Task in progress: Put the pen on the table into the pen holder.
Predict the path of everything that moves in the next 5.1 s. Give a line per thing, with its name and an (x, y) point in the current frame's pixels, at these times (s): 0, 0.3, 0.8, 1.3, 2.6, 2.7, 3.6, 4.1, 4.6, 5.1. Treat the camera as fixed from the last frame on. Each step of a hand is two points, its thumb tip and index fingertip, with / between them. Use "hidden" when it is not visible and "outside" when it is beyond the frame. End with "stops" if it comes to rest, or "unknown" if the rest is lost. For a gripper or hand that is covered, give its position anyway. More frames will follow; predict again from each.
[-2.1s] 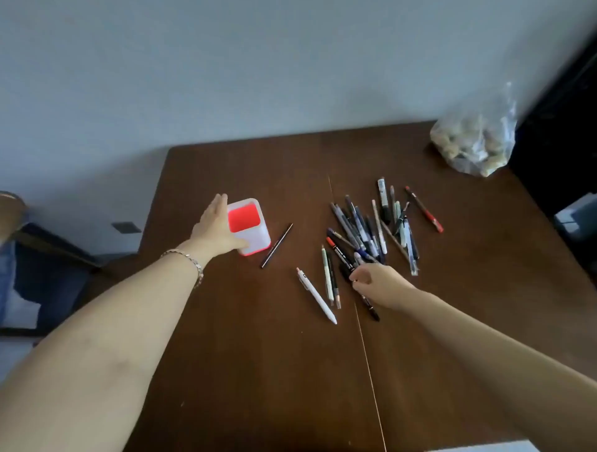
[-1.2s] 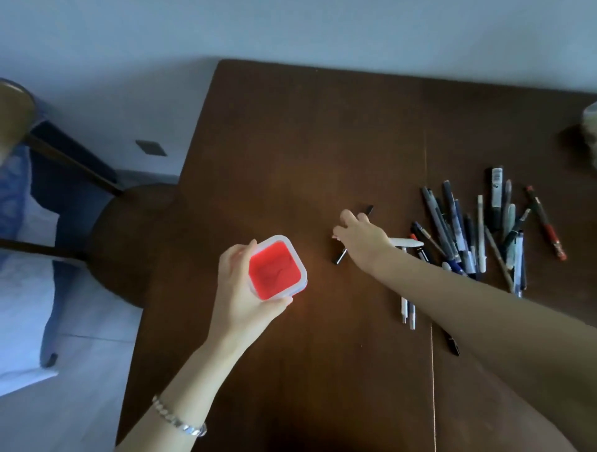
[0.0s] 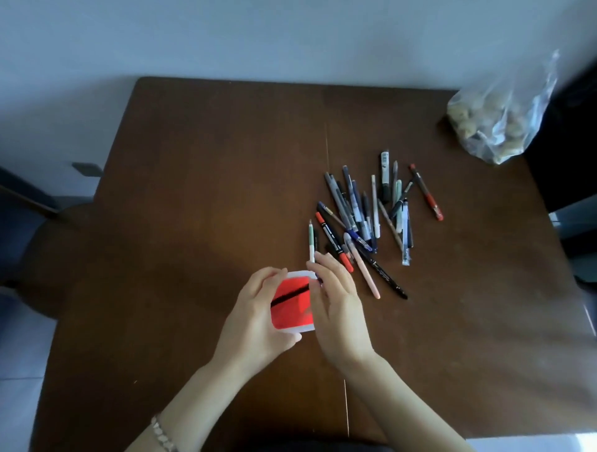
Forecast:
red and white pen holder: (293, 302) (276, 293) (267, 284) (266, 286) (266, 287) (266, 287) (267, 288) (338, 328) (428, 336) (463, 304)
thin black pen: (291, 294) (274, 284) (265, 274) (263, 276) (265, 275) (265, 275) (265, 275) (323, 278) (388, 280) (462, 283)
white click pen: (283, 290) (290, 299) (277, 292) (275, 295) (277, 296) (277, 295) (277, 296) (335, 303) (404, 310) (486, 319)
black capped pen: (339, 277) (339, 277) (310, 266) (306, 278) (277, 282) (277, 283) (277, 283) hidden hidden hidden
red and black marker: (334, 241) (334, 241) (334, 241) (334, 241) (334, 239) (329, 238) (325, 246) (334, 294) (395, 292) (455, 290)
green and white pen: (312, 244) (312, 244) (312, 244) (312, 244) (312, 244) (312, 244) (322, 251) (359, 303) (417, 301) (472, 300)
dark pen with pinkish tip: (318, 260) (318, 260) (318, 260) (319, 267) hidden hidden (340, 234) stops
left hand: (308, 331)/(289, 267) (304, 319)/(268, 266) (281, 312)/(256, 259) (278, 315)/(253, 259) (278, 312)/(252, 260) (278, 312)/(252, 260) (280, 313)/(253, 261) (372, 360)/(321, 281) (454, 372)/(428, 287) (468, 335)/(452, 263)
right hand: (311, 279)/(301, 257) (357, 275)/(355, 265) (332, 270)/(315, 261) (327, 266)/(310, 264) (346, 257)/(342, 244) (337, 261)/(337, 247) (342, 261)/(327, 264) (337, 296)/(345, 284) (448, 316)/(428, 262) (453, 350)/(465, 275)

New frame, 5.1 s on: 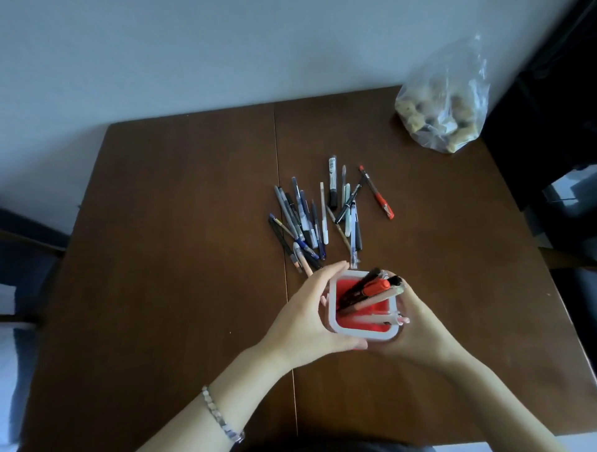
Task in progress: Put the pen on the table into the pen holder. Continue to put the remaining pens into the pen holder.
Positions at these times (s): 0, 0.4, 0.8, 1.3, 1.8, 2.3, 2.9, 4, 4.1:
red and white pen holder: (363, 306) (425, 295) (394, 313) (317, 318) (315, 327) (315, 322) (333, 304) (322, 304) (325, 305)
thin black pen: (360, 285) (425, 271) (391, 286) hidden hidden hidden hidden hidden hidden
white click pen: (375, 320) (440, 307) (406, 324) (324, 332) (324, 345) (326, 336) (347, 317) (329, 319) hidden
black capped pen: hidden (450, 282) (414, 298) (330, 305) (331, 316) (330, 312) (354, 293) hidden hidden
red and black marker: (368, 292) (446, 275) (410, 291) (379, 296) (350, 301) (323, 305) (349, 287) hidden hidden
green and white pen: (371, 301) (443, 290) (409, 307) (328, 313) (331, 328) (329, 322) (351, 303) (335, 305) hidden
pink pen and black pen pair: (306, 261) (317, 271) (309, 305) (257, 261) (292, 324) (297, 316) (320, 292) hidden hidden
dark pen with pinkish tip: (285, 244) (285, 244) (285, 244) (285, 244) (285, 244) (285, 244) (234, 292) (290, 272) hidden
blue capped pen: (295, 237) (295, 237) (295, 237) (295, 237) (295, 237) (295, 237) (295, 237) (295, 270) (299, 279)
left hand: (367, 338)/(353, 266) (329, 267)/(304, 277) (315, 307)/(311, 310) (293, 273)/(285, 258) (305, 319)/(296, 289) (217, 296)/(232, 275) (231, 296)/(234, 287) (290, 259)/(292, 248) (304, 271)/(306, 264)
right hand: (352, 353)/(366, 276) (410, 336)/(414, 283) (383, 338)/(398, 299) (300, 347)/(324, 296) (304, 359)/(324, 301) (306, 356)/(320, 298) (324, 337)/(345, 277) (308, 331)/(326, 279) (306, 328)/(326, 279)

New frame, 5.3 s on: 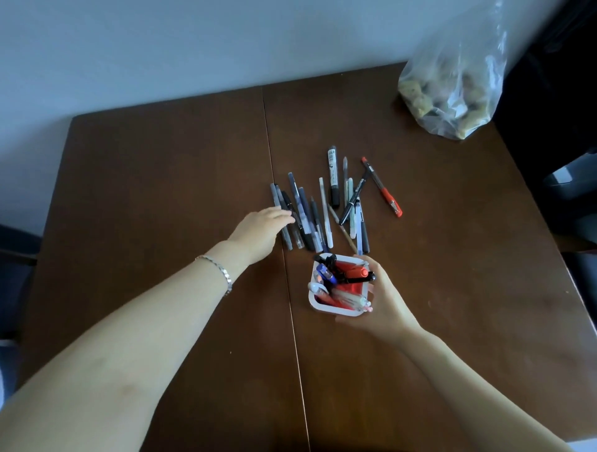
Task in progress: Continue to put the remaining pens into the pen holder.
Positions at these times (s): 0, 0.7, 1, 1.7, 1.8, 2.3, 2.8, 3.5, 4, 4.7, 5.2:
red and white pen holder: (340, 285) (335, 293) (327, 309) (335, 308) (335, 309) (336, 314) (308, 290) (279, 269) (278, 271) (275, 285) (275, 285)
blue capped pen: (326, 274) (324, 280) (315, 297) hidden hidden hidden (303, 279) (271, 257) hidden hidden hidden
pair of grey pens: (284, 216) (252, 294) (226, 318) (306, 316) hidden hidden hidden hidden hidden hidden hidden
bunch of red, clear and dark pens: hidden hidden hidden hidden hidden (369, 219) (369, 219) (361, 226) (368, 238) (369, 258) (360, 266)
pale blue and black pen bunch: hidden hidden hidden hidden hidden hidden (351, 203) (343, 199) (342, 217) stops
left hand: (268, 226)/(294, 213) (261, 308)/(257, 300) (234, 269)/(243, 308) (330, 307)/(319, 270) (328, 302)/(321, 269) (348, 342)/(337, 277) (317, 320)/(307, 262) (290, 297)/(275, 247) (289, 295)/(269, 244) (348, 318)/(330, 274) (332, 307)/(331, 292)
right hand: (333, 319)/(348, 262) (323, 326)/(342, 268) (313, 339)/(334, 287) (316, 342)/(338, 281) (319, 342)/(339, 284) (318, 340)/(336, 278) (382, 198)/(392, 177) (346, 211)/(362, 199) (350, 224)/(362, 230) (365, 227)/(365, 252) (346, 257)/(340, 285)

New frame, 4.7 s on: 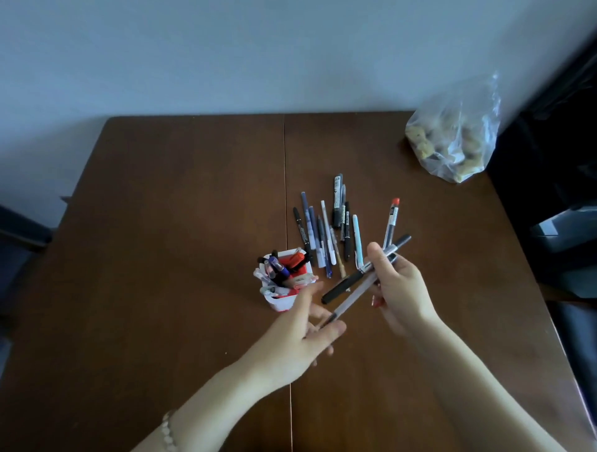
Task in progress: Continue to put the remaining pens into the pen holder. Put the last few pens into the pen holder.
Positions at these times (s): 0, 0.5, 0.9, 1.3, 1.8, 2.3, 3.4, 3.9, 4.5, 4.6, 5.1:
red and white pen holder: (286, 281) (286, 281) (286, 281) (288, 287) (279, 284) (273, 280) (280, 273) (279, 270) (282, 274) stops
bunch of red, clear and dark pens: (371, 270) (363, 277) (356, 272) (357, 275) (312, 269) (296, 252) (292, 257) (291, 255) (293, 255) (292, 256) hidden
pale blue and black pen bunch: (353, 237) (353, 237) (353, 237) (353, 237) (353, 237) (353, 237) (353, 237) (346, 232) (382, 274) (385, 280) (315, 246)
left hand: (349, 319)/(335, 281) (335, 310)/(335, 297) (313, 296)/(293, 234) (301, 265)/(298, 258) (294, 277)/(292, 250) (290, 289)/(280, 252) (285, 292)/(272, 246) stops
right hand: (370, 243)/(368, 265) (351, 268)/(343, 292) (351, 261)/(364, 286) (353, 267)/(357, 286) (303, 263)/(305, 273) (302, 228)/(297, 230) (360, 250)/(365, 241) (367, 255)/(345, 242) (389, 275)/(393, 272) (389, 279)/(394, 277) (315, 242)/(325, 233)

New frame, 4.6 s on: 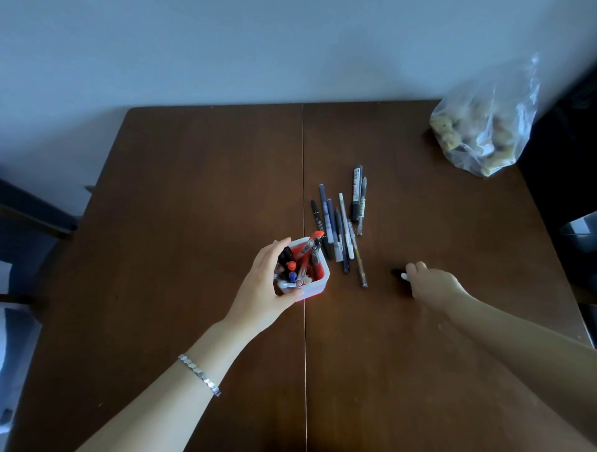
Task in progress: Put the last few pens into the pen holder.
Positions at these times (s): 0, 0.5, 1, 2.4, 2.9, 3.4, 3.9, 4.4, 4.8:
red and white pen holder: (302, 268) (304, 270) (299, 270) (301, 266) (301, 270) (285, 273) (326, 282) (366, 279) (368, 276)
pale blue and black pen bunch: (407, 277) (341, 244) (306, 271) hidden hidden hidden hidden hidden hidden
white and tan pen pair: (352, 240) hidden hidden (351, 219) (327, 273) hidden hidden hidden hidden
black and lavender pen pair: (327, 230) (327, 230) (327, 230) (327, 230) (327, 230) (327, 230) (327, 230) (324, 231) (286, 258)
left hand: (301, 286)/(291, 239) (304, 284)/(292, 239) (304, 287)/(291, 239) (303, 285)/(292, 239) (304, 289)/(292, 240) (310, 286)/(291, 240) (321, 309)/(315, 253) (311, 230)/(331, 222) (290, 254)/(300, 243)
right hand: (409, 275)/(414, 273) (337, 236)/(348, 227) (317, 262)/(312, 251) (354, 243)/(358, 248) (340, 265)/(349, 290) (282, 236)/(281, 220) (329, 312)/(327, 248) (370, 311)/(373, 250) (364, 304)/(374, 248)

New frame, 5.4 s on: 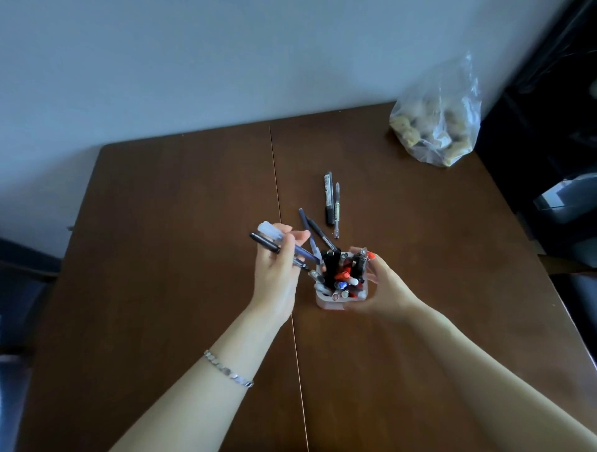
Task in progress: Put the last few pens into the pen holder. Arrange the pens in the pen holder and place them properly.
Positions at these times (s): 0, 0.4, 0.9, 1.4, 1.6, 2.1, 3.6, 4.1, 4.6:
red and white pen holder: (341, 281) (343, 282) (345, 282) (349, 283) (356, 279) stops
black and lavender pen pair: (284, 248) (319, 249) (331, 265) (338, 271) (344, 267) hidden hidden hidden hidden
pair of blue-grey pens: (315, 234) (315, 234) (315, 234) (315, 234) (318, 238) (282, 266) (331, 245) (348, 252) (341, 254)
left hand: (290, 235)/(294, 232) (330, 255)/(340, 247) (324, 268)/(332, 248) (306, 235)/(317, 214) (307, 241)/(332, 230) (298, 271)/(293, 260) (347, 251)/(350, 227) (336, 258)/(359, 219) (346, 253)/(355, 220)
right hand: (339, 309)/(345, 251) (336, 308)/(346, 253) (339, 306)/(347, 252) (350, 312)/(356, 255) (355, 309)/(362, 251) (357, 311)/(363, 252) (348, 311)/(361, 257) stops

